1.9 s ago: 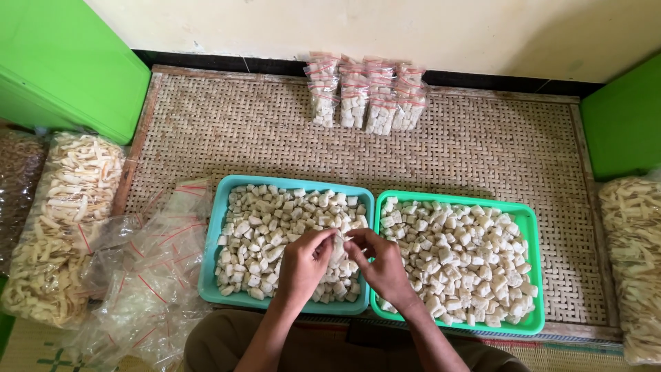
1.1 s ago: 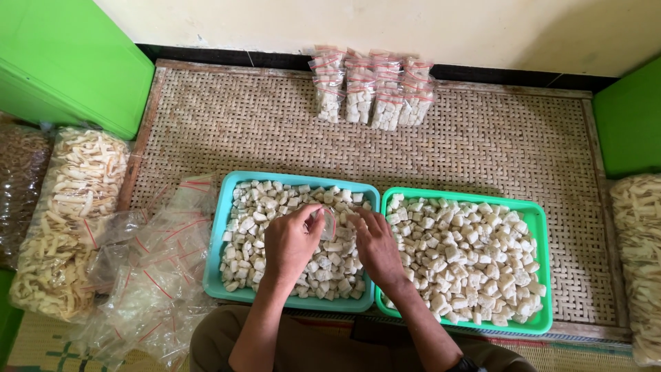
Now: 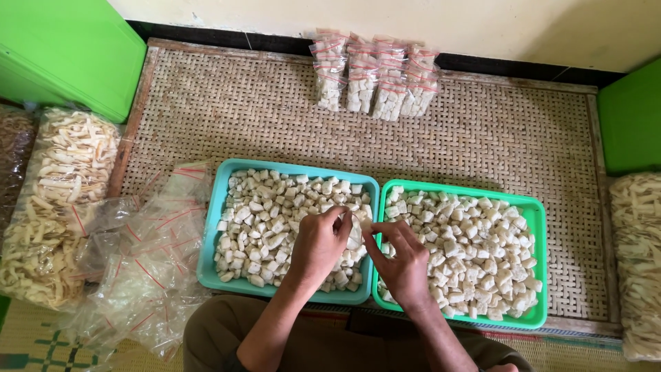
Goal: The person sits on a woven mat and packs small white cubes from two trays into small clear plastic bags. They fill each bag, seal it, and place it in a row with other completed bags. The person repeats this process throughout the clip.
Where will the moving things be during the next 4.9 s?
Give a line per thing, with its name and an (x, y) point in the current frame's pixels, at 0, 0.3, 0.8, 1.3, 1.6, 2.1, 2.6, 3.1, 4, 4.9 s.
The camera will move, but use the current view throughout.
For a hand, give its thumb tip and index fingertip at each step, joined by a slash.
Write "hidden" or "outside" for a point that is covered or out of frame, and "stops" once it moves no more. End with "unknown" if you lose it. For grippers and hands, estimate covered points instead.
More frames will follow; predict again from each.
small clear zip bag with red seal: (353, 231) (356, 230) (351, 232) (353, 240) (353, 241) (353, 246) (345, 245) (342, 240) (315, 201) (358, 219)
left hand: (350, 217)/(351, 209) (352, 217)/(354, 217) (358, 215)/(358, 221) (355, 233)/(364, 221) (359, 232)/(366, 213) (361, 241)/(371, 230) (355, 247)/(362, 234) (351, 259)/(358, 235) (333, 204)/(333, 191) (348, 206)/(367, 214)
right hand: (366, 235)/(372, 228) (361, 237)/(362, 233) (361, 238)/(358, 234) (377, 240)/(377, 219) (371, 246)/(375, 225) (362, 253)/(354, 251) (361, 253)/(361, 255) (349, 254)/(358, 260) (359, 219)/(350, 207) (384, 217)/(385, 212)

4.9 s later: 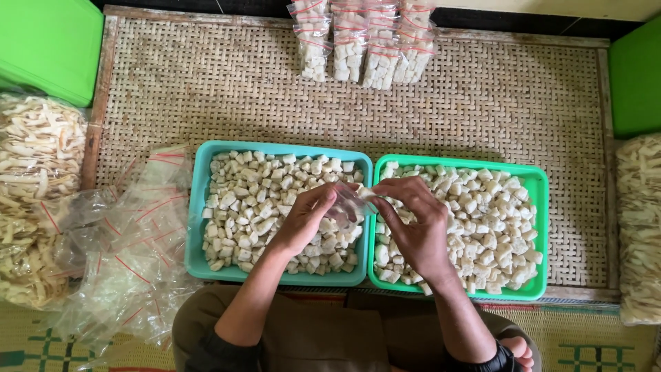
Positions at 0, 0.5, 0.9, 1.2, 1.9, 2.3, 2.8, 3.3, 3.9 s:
small clear zip bag with red seal: (348, 204) (347, 202) (351, 200) (351, 197) (348, 209) (352, 213) (353, 217) (353, 222) (353, 222)
small white cube: (366, 193) (368, 191) (404, 191) (392, 198) (369, 208) (360, 209) (347, 214) hidden hidden
left hand: (335, 191)/(358, 198) (347, 198)/(360, 188) (342, 197)/(351, 172) (342, 202)/(351, 172) (365, 217)/(368, 181) (367, 223)/(371, 195) (349, 232)/(357, 200) (346, 219)/(352, 218) (344, 210)/(353, 206)
right hand: (376, 200)/(376, 196) (377, 194)/(375, 189) (410, 199)/(407, 192) (402, 204)/(402, 199) (375, 217)/(377, 210) (378, 223)/(361, 212) (372, 221)/(365, 224) (368, 241)/(363, 224) (366, 238)/(354, 233)

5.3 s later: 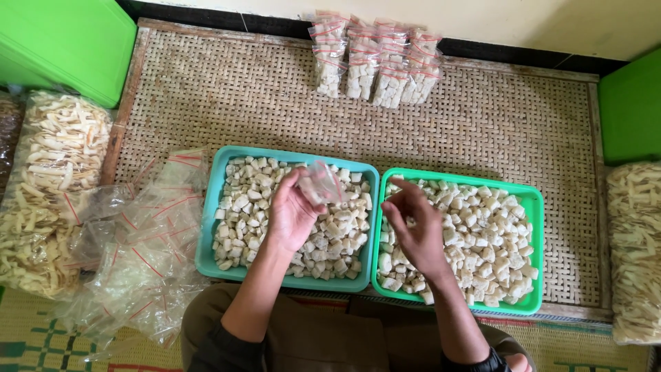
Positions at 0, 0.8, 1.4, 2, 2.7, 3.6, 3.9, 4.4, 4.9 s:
small clear zip bag with red seal: (319, 184) (320, 182) (345, 199) (351, 207) (350, 215) (353, 218) (355, 214) (333, 191) (323, 188)
small white cube: hidden (355, 204) (380, 204) (376, 205) hidden hidden hidden hidden hidden
left hand: (294, 169)/(306, 173) (291, 166)/(304, 170) (322, 178)/(331, 184) (353, 196)/(350, 193) (361, 205)/(357, 197) (360, 204)/(354, 201) (355, 197)/(359, 192) (321, 174)/(338, 179) (307, 172)/(324, 176)
right hand: (385, 206)/(391, 181) (361, 214)/(358, 206) (393, 206)/(382, 197) (389, 207)/(392, 211) (373, 214)/(371, 206) (358, 232)/(362, 229) (362, 227)/(362, 223) (383, 208)/(382, 190) (367, 209)/(370, 196)

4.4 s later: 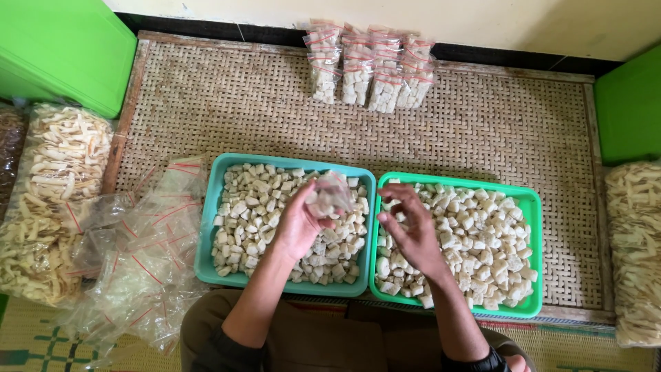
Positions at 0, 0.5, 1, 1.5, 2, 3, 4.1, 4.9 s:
small clear zip bag with red seal: (328, 196) (319, 193) (326, 196) (342, 204) (349, 210) (352, 213) (333, 218) (312, 201)
small white cube: hidden hidden (368, 199) (376, 204) (370, 207) (355, 210) (325, 211) (303, 198)
left hand: (316, 180)/(333, 185) (302, 178)/(319, 182) (308, 180)/(323, 182) (328, 189)/(339, 192) (338, 191)/(348, 194) (362, 224)/(360, 203) (352, 216)/(350, 202) (285, 170)/(323, 170)
right hand: (378, 212)/(376, 195) (365, 214)/(367, 200) (373, 212)/(374, 193) (386, 214)/(388, 205) (379, 215)/(382, 207) (374, 214)/(370, 208) (376, 211)/(368, 197) (359, 224)/(360, 217)

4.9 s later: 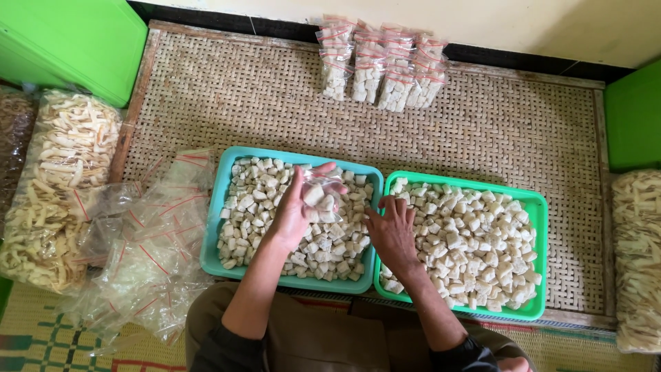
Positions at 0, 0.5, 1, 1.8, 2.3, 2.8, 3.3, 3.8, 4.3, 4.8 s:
small clear zip bag with red seal: (321, 197) (343, 214) (356, 231) (358, 230) (364, 224) (365, 225) (359, 219) (350, 205) (333, 204) (325, 196)
small white cube: (313, 194) (335, 210) hidden hidden hidden hidden hidden hidden hidden hidden
small white cube: hidden (378, 209) (374, 222) (367, 223) (361, 224) (362, 223) hidden hidden hidden hidden
left hand: (296, 165)/(333, 166) (339, 181)/(365, 191) (361, 210)/(379, 223) (373, 203)/(354, 243) (375, 242)/(379, 223) (378, 235)/(383, 224) (369, 230)/(375, 220) (363, 212)/(365, 204) (350, 212)/(350, 199) (340, 210)/(335, 181)
right hand: (366, 222)/(367, 215) (377, 214)/(380, 208) (377, 228)/(378, 218) (370, 239)/(368, 234) (382, 232)/(379, 226) (386, 230)/(380, 225) (382, 225)/(384, 209) (373, 209)/(373, 204) (346, 198)/(343, 192) (351, 194)/(349, 191)

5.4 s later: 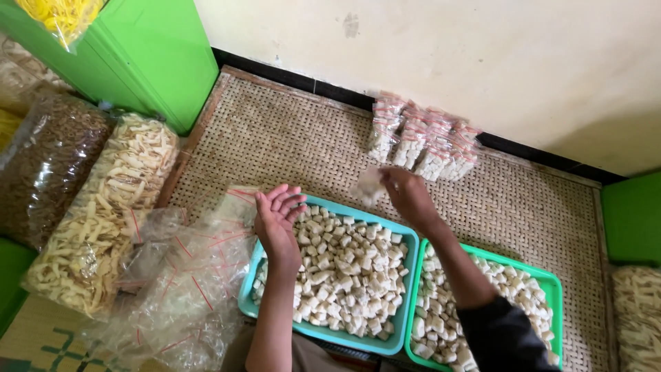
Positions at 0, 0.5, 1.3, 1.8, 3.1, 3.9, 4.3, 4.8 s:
small clear zip bag with red seal: (370, 186) (364, 103) (363, 105) (359, 101) (401, 119) stops
left hand: (255, 193)/(286, 187) (257, 198)/(290, 190) (263, 196)/(300, 189) (265, 196)/(303, 188) (343, 263)/(338, 256) (316, 255)/(313, 244) (237, 262)/(222, 250) (178, 301)/(133, 290)
right hand: (382, 184)/(378, 181) (374, 94)/(371, 96) (377, 94)/(376, 97) (366, 121)/(362, 109) (372, 310)/(376, 297) (398, 296)/(399, 284) (387, 303)/(389, 291) (390, 302)/(392, 289)

